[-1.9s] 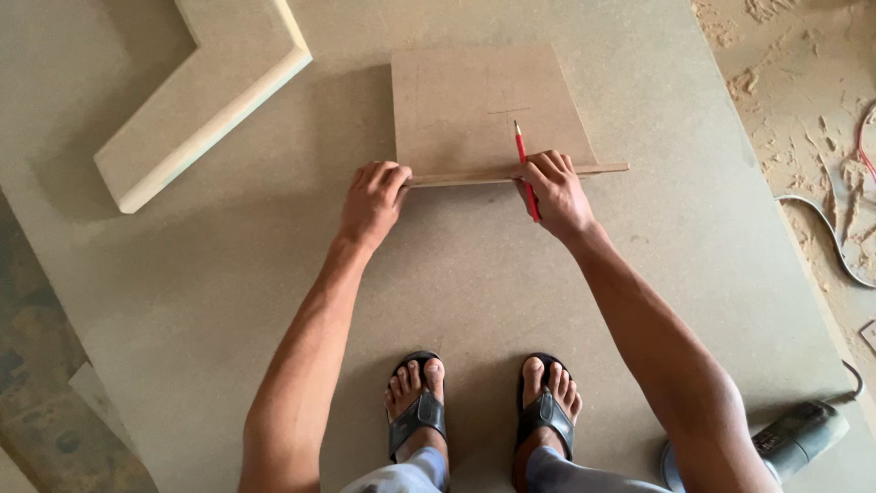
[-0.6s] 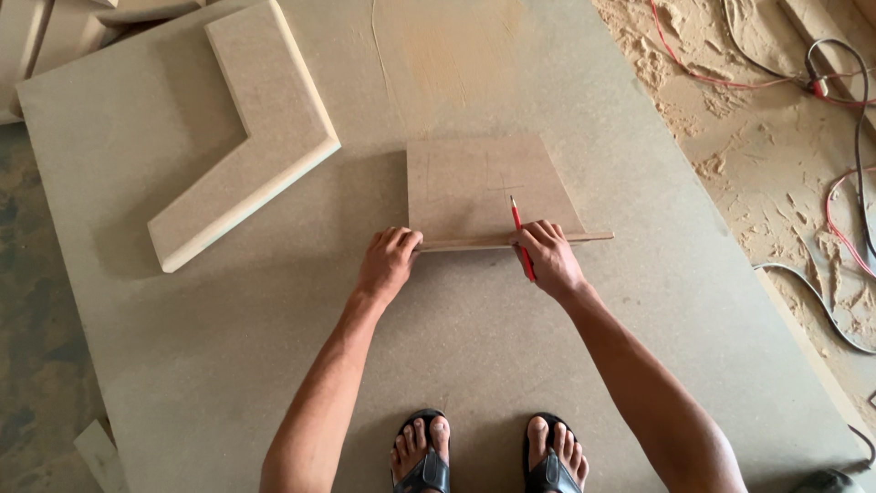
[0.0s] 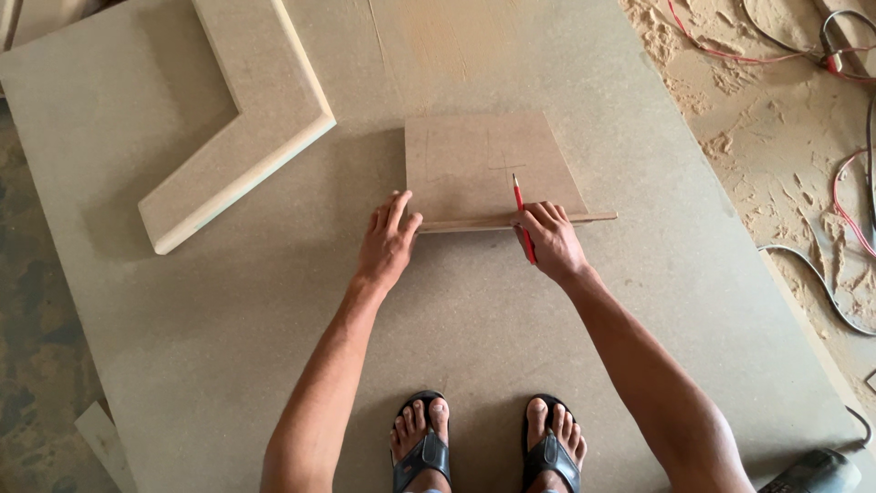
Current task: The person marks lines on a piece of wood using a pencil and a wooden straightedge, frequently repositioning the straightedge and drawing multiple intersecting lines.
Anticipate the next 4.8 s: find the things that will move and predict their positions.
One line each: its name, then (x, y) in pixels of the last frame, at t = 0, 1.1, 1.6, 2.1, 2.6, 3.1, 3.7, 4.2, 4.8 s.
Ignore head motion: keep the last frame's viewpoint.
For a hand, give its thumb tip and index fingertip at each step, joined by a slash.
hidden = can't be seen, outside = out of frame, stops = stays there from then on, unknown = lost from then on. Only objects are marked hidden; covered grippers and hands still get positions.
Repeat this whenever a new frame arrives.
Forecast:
red pencil: (524, 219) (525, 211) (516, 215) (497, 216) stops
right hand: (515, 229)/(516, 220) (519, 229)/(516, 198) (517, 225)/(506, 208) (488, 227)/(490, 220) (479, 219)/(480, 211) (488, 224)/(489, 219) stops

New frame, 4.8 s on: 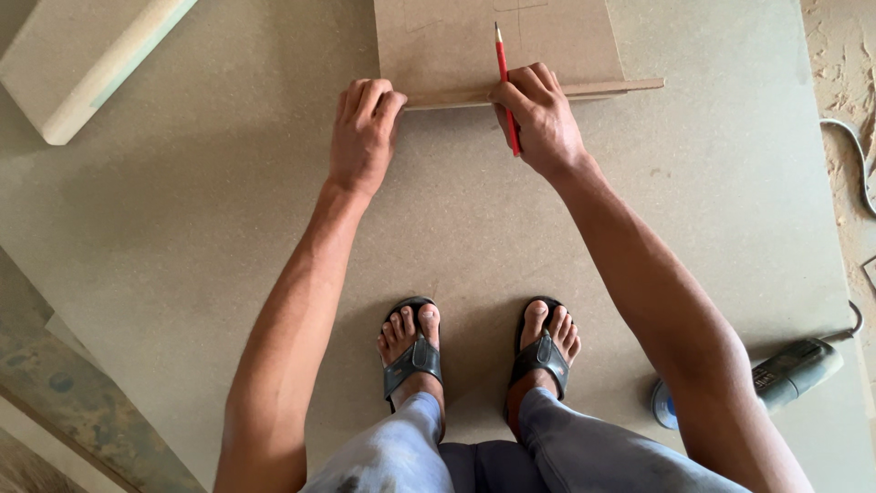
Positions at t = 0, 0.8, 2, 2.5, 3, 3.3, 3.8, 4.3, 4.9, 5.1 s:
red pencil: (506, 89) (506, 90) (477, 59) (415, 46) (415, 45) (382, 62) (668, 51) (648, 82) (658, 82) (649, 85)
left hand: (393, 104)/(399, 99) (391, 107)/(397, 101) (419, 154)/(416, 108) (412, 152)/(409, 106) (409, 148)/(409, 103) (408, 149)/(410, 108) (401, 141)/(414, 101) (394, 145)/(417, 98) (397, 143)/(419, 98) (413, 139)/(410, 105)
right hand: (493, 103)/(494, 95) (492, 102)/(494, 96) (470, 59)/(467, 31) (405, 60)/(398, 63) (413, 65)/(416, 72) (379, 77)/(382, 77) (663, 65)/(641, 60) (602, 109)/(617, 93) (611, 100)/(622, 94) (612, 104)/(620, 99)

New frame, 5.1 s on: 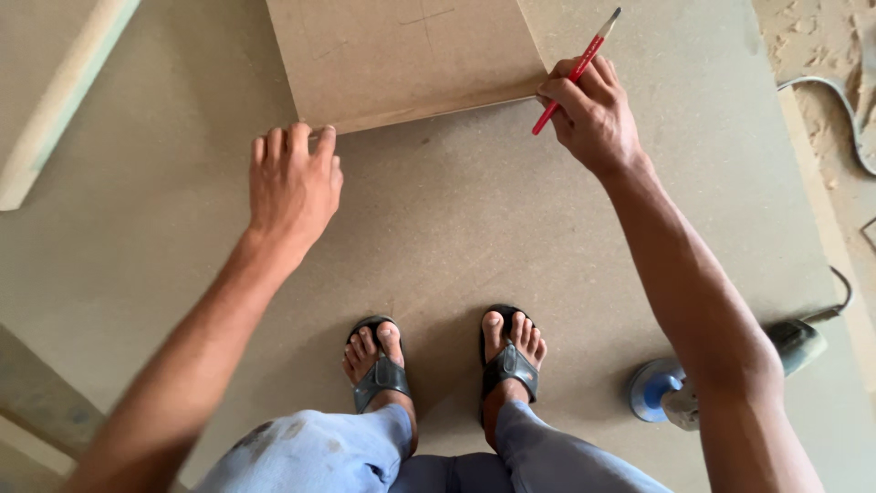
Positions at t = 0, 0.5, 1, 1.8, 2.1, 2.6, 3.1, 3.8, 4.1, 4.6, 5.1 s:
red pencil: (576, 71) (577, 65) (576, 64) (585, 60) (624, 15) (556, 21) (571, 18) (580, 55) (569, 81) (551, 121) (625, 76)
thin wooden straightedge strip: (428, 108) (426, 101) (426, 102) (422, 106) (424, 108) (420, 110) (419, 110) (416, 110) (414, 109) (503, 9) outside
trapezoid MDF board with pencil marks: (402, 33) (402, 33) (402, 33) (402, 33) (402, 33) (402, 33) (402, 33) (402, 33) (402, 33) (376, 33) (379, 41)
left hand: (336, 161)/(327, 128) (515, 118)/(520, 88) (515, 124)/(526, 80) (527, 124)/(524, 88) (519, 138)/(529, 91) (522, 134)/(531, 87) (519, 134)/(527, 86) (515, 141)/(527, 90) (507, 150)/(518, 101) (292, 64)/(244, 52) (403, 110)/(324, 102)
right hand: (542, 95)/(547, 90) (549, 91)/(546, 81) (551, 95)/(547, 80) (567, 78)/(568, 47) (603, 22)/(597, 18) (543, 34)/(544, 38) (556, 36)/(557, 41) (556, 54)/(553, 52) (542, 96)/(555, 80) (542, 108)/(540, 112) (606, 65)/(609, 63)

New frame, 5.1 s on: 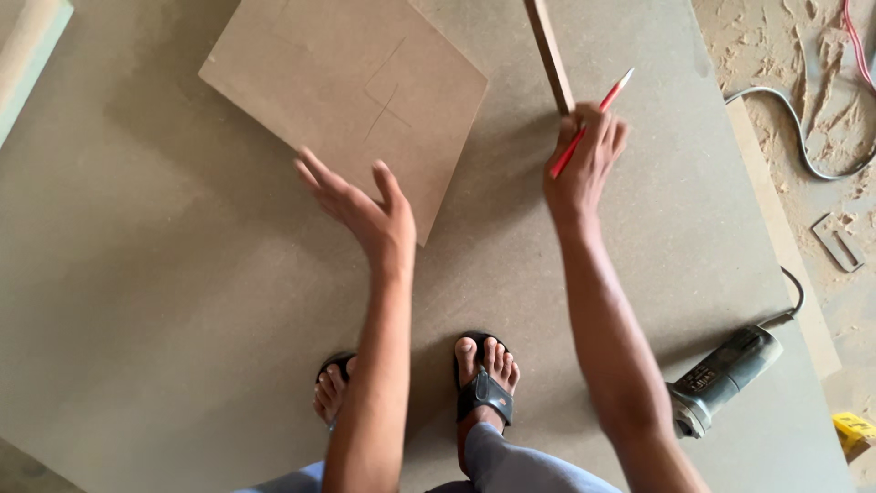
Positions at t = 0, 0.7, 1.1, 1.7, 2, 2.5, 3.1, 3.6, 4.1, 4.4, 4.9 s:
red pencil: (591, 123) (510, 90) (299, 290) (506, 159) (592, 97) (597, 101) (552, 137) (535, 138) (533, 111) (487, 128) (473, 129)
thin wooden straightedge strip: (546, 48) (537, 57) (537, 57) (537, 57) (537, 57) (553, 40) (411, 68) (390, 164) (418, 164) (377, 159) (356, 157)
trapezoid MDF board with pencil marks: (353, 93) (377, 93) (267, 154) (378, 118) (406, 117) (401, 94) (308, 142) stops
left hand: (379, 160)/(299, 154) (381, 159)/(348, 135) (274, 193)/(282, 159) (347, 139)/(328, 108) (322, 180)/(292, 155) (384, 155)/(346, 122) (264, 66)/(301, 11) (328, 153)/(327, 140) (366, 190)/(356, 169) (310, 166)/(306, 148) (306, 163)/(295, 157)
right hand: (573, 113)/(576, 111) (492, 82)/(495, 79) (310, 305)/(280, 292) (503, 145)/(489, 123) (560, 94)/(572, 69) (578, 94)/(581, 92) (518, 148)/(528, 128) (508, 164)/(513, 148) (512, 128)/(518, 115) (471, 137)/(475, 128) (453, 138)/(459, 134)

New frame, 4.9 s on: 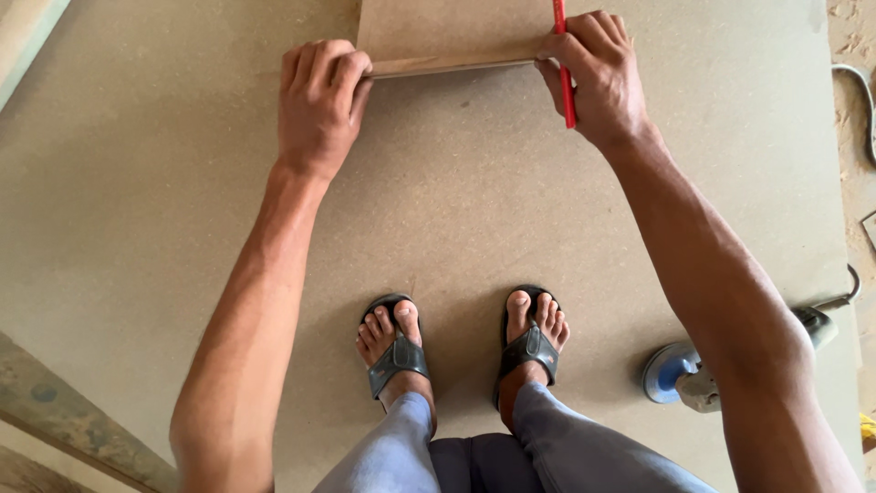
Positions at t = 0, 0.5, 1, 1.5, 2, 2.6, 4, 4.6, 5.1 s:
red pencil: (564, 52) (557, 50) (557, 42) (554, 42) (553, 42) (553, 41) (506, 58) (471, 81) (476, 89)
thin wooden straightedge strip: (452, 62) (459, 62) (458, 61) (458, 62) (456, 61) (451, 63) (446, 60) (390, 91) (417, 85)
left hand: (370, 78)/(364, 66) (374, 74)/(370, 62) (374, 74)/(371, 58) (377, 73)/(374, 57) (376, 74)/(373, 59) (376, 73)/(372, 59) (372, 67)/(374, 55) (429, 135)/(428, 75) (427, 144)/(424, 84)
right hand: (537, 63)/(549, 56) (530, 65)/(542, 54) (528, 60)/(540, 49) (526, 66)/(541, 51) (525, 61)/(538, 50) (524, 58)/(538, 48) (481, 83)/(484, 63) (468, 108)/(460, 74) (458, 110)/(456, 86)

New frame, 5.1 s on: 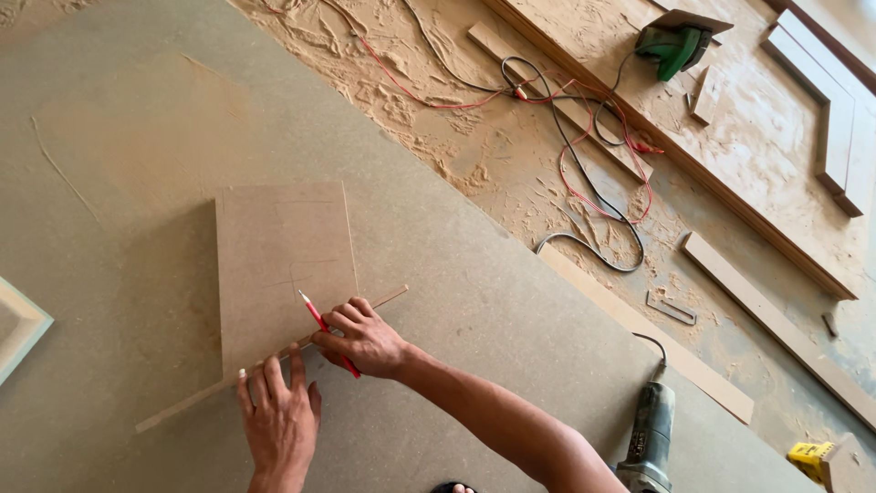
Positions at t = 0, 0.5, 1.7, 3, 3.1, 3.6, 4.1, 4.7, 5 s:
red pencil: (330, 334) (332, 334) (349, 326) (248, 334) (256, 329) (252, 330) (304, 298) (386, 252) (350, 275)
thin wooden straightedge strip: (276, 357) (278, 356) (303, 331) (306, 333) (306, 335) (310, 332) (303, 338) stops
left hand: (312, 388)/(291, 348) (311, 381)/(294, 347) (315, 361)/(307, 329) (324, 369)/(307, 335) (322, 370)/(307, 335) (327, 368)/(312, 335) (320, 370)/(313, 333) stops
right hand: (323, 353)/(314, 339) (330, 353)/(315, 337) (346, 340)/(332, 327) (242, 350)/(238, 347) (247, 347)/(244, 343) (243, 343)/(242, 341) (298, 312)/(299, 306) (381, 270)/(381, 262) (341, 291)/(342, 286)

